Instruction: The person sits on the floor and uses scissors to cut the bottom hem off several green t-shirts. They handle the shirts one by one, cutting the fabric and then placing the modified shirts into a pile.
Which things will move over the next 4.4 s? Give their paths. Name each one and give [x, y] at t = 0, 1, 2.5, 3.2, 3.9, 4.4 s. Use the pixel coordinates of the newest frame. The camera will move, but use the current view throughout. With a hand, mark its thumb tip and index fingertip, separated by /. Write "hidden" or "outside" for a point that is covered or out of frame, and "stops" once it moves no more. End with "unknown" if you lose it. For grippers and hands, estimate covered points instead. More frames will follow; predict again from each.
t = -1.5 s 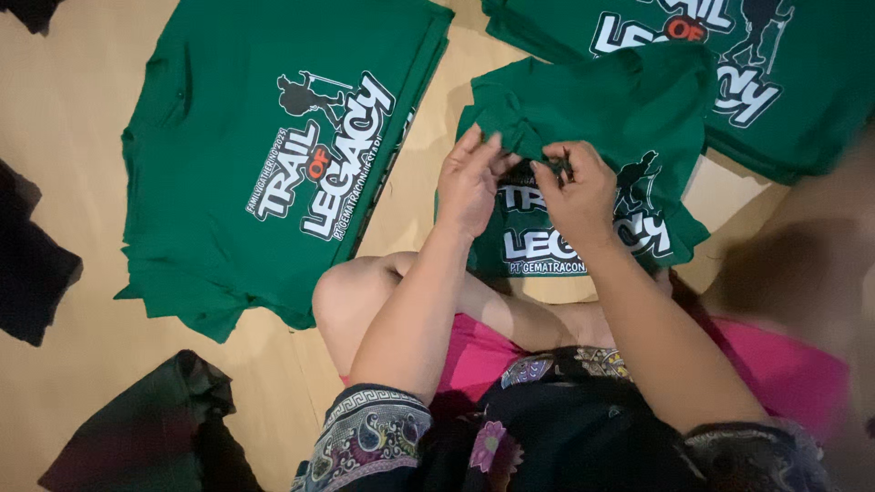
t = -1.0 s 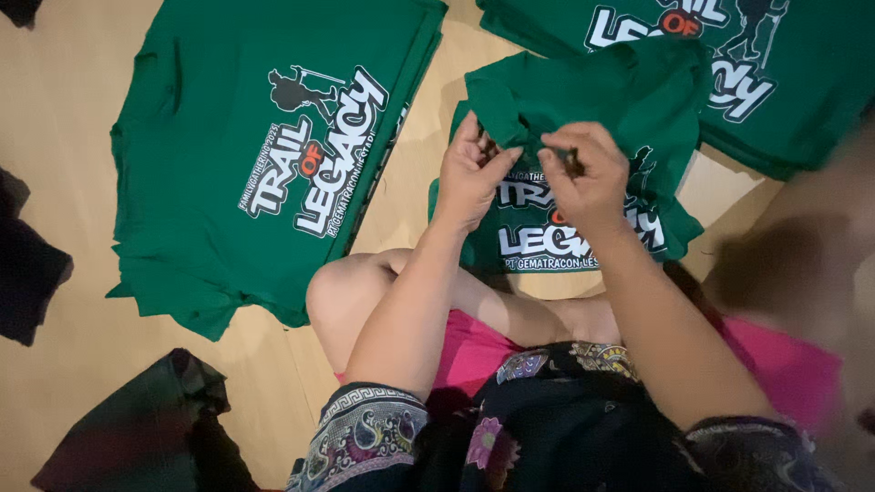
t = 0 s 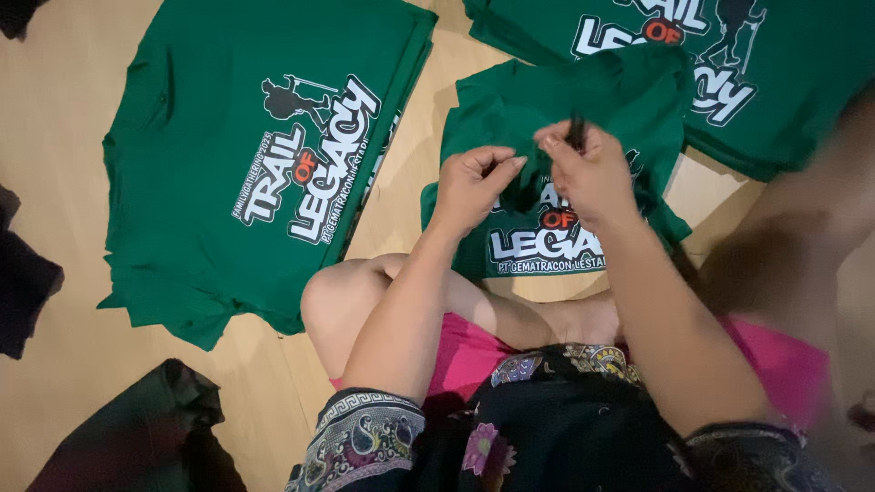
small red-handled scissors: [576, 137] [541, 151] [592, 140] [524, 185] [521, 182] [580, 149]
left hand: [518, 162]/[518, 155] [517, 165]/[521, 162] [498, 144]/[501, 150] [501, 145]/[499, 150] [498, 147]/[497, 154] [495, 149]/[495, 156]
right hand: [544, 137]/[542, 138] [532, 148]/[538, 155] [565, 133]/[542, 143] [537, 166]/[507, 183] [528, 164]/[506, 183] [546, 154]/[557, 134]

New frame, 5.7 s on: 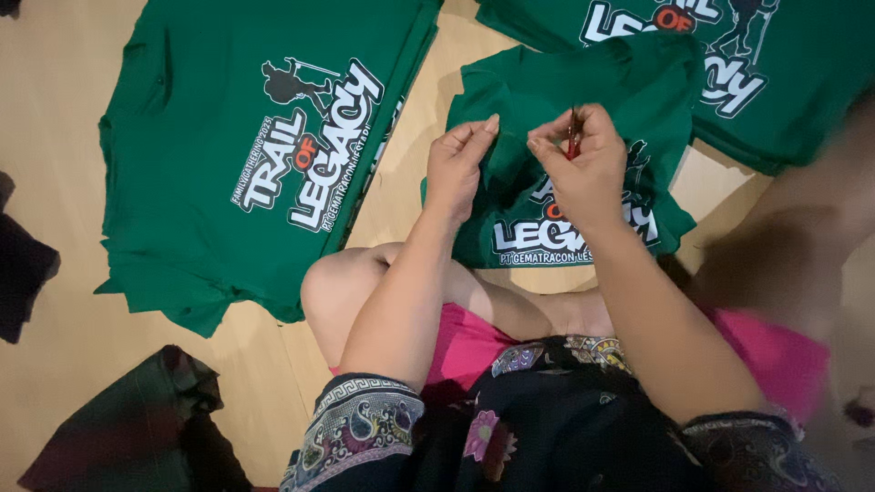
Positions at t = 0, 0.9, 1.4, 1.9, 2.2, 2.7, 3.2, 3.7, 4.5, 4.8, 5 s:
small red-handled scissors: [573, 137] [577, 134] [570, 136] [598, 112] [605, 119] [606, 132] [583, 146] [590, 136] [575, 144] [578, 133] [565, 130]
left hand: [492, 119]/[498, 129] [511, 137]/[504, 114] [508, 137]/[502, 111] [495, 144]/[459, 75] [509, 141]/[486, 89] [522, 156]/[491, 82] [523, 152]/[478, 72] [513, 141]/[478, 76] [518, 147]/[485, 80] [515, 138]/[503, 139] [512, 137]/[484, 167]
right hand: [533, 135]/[553, 125] [544, 129]/[558, 124] [530, 139]/[551, 130] [564, 114]/[579, 115] [575, 117]/[581, 115] [580, 130]/[583, 131] [546, 142]/[565, 138] [553, 140]/[572, 139] [542, 149]/[553, 138] [543, 133]/[555, 120] [542, 124]/[542, 115]

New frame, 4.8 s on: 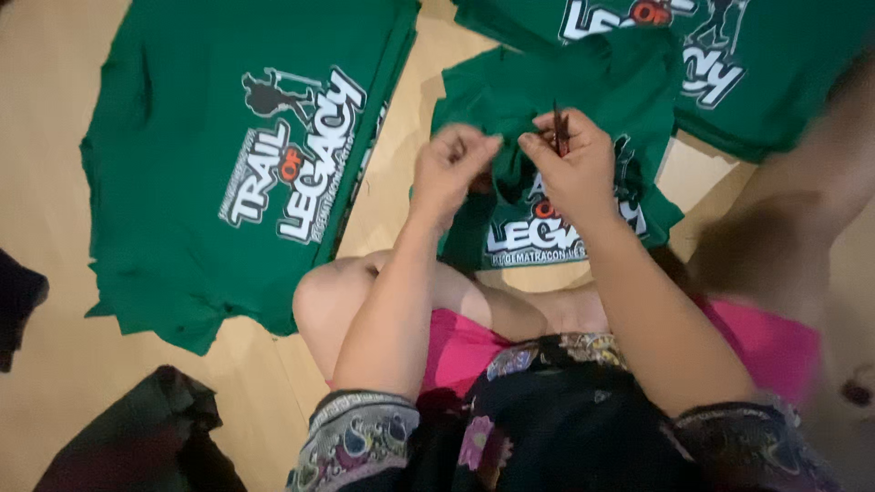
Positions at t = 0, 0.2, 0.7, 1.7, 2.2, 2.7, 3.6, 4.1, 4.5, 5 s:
small red-handled scissors: [561, 134] [548, 131] [553, 129] [587, 140] [587, 146] [572, 124] [557, 159] [568, 153] [553, 181] [574, 159]
left hand: [498, 142]/[487, 143] [495, 140]/[470, 172] [460, 144]/[465, 148] [463, 136]/[457, 178] [512, 161]/[527, 172] [498, 146]/[502, 151] [438, 118]/[450, 130] [490, 132]/[485, 135] [396, 147]/[394, 112] [422, 150]/[430, 134]
right hand: [526, 136]/[537, 123] [524, 127]/[524, 118] [522, 129]/[537, 143] [592, 105]/[576, 146] [568, 175]/[558, 156] [548, 125]/[546, 120] [535, 141]/[548, 151] [540, 138]/[553, 143] [546, 174]/[546, 174] [569, 156]/[563, 150]

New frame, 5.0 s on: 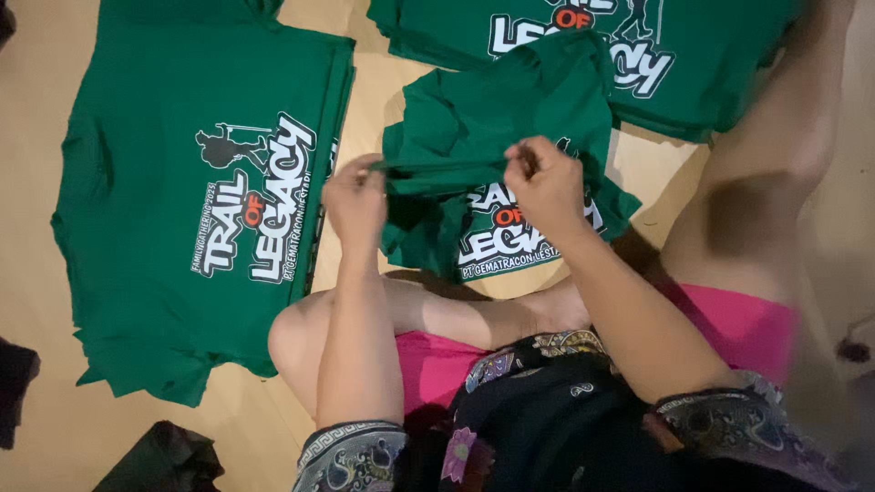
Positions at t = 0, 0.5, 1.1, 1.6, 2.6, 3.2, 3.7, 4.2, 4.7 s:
green printed t-shirt: [503, 157] [492, 160] [469, 176] [473, 173] [461, 185] stops
small red-handled scissors: [522, 164] [596, 133] [536, 150] [539, 109] [473, 171] [525, 146] [539, 132] [532, 140] [520, 147]
left hand: [377, 177]/[382, 160] [365, 154]/[337, 142] [412, 167]/[413, 157] [382, 149]/[362, 133] [442, 170]/[449, 171] [382, 149]/[387, 149] [402, 145]/[416, 183] [462, 168]/[467, 182] [439, 153]/[439, 165]
right hand: [516, 161]/[510, 156] [554, 147]/[578, 129] [508, 145]/[511, 159] [494, 103]/[517, 122] [448, 167]/[463, 161] [517, 140]/[522, 153] [497, 135]/[514, 136] [494, 143]/[506, 140] [494, 145]/[494, 130]

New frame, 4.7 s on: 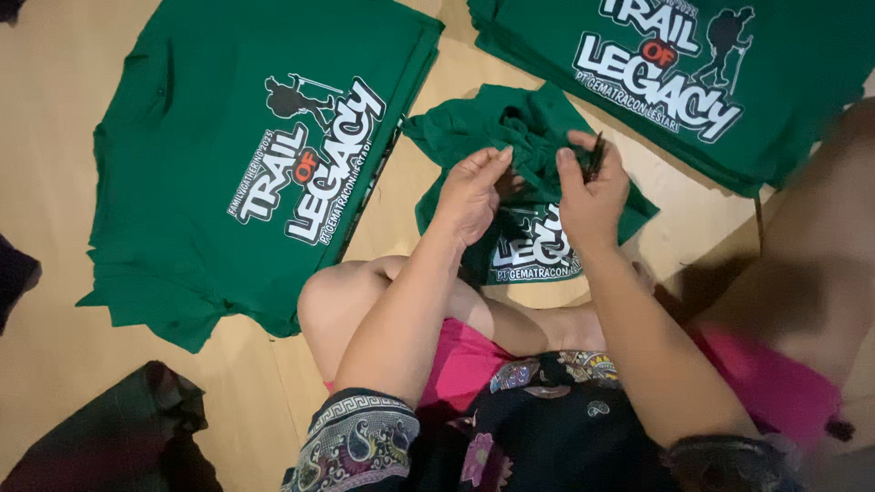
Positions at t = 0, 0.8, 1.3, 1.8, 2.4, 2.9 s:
small red-handled scissors: [595, 159] [558, 171] [567, 147] [546, 165] stops
left hand: [513, 148]/[509, 159] [521, 171]/[505, 142] [524, 166]/[521, 130] [517, 165]/[527, 170] [522, 174]/[523, 178] [524, 176]/[529, 175]
right hand: [569, 152]/[573, 137] [535, 160]/[532, 152] [542, 155]/[548, 166] [533, 156]/[534, 159] [533, 151]/[542, 158] [546, 165]/[550, 156]

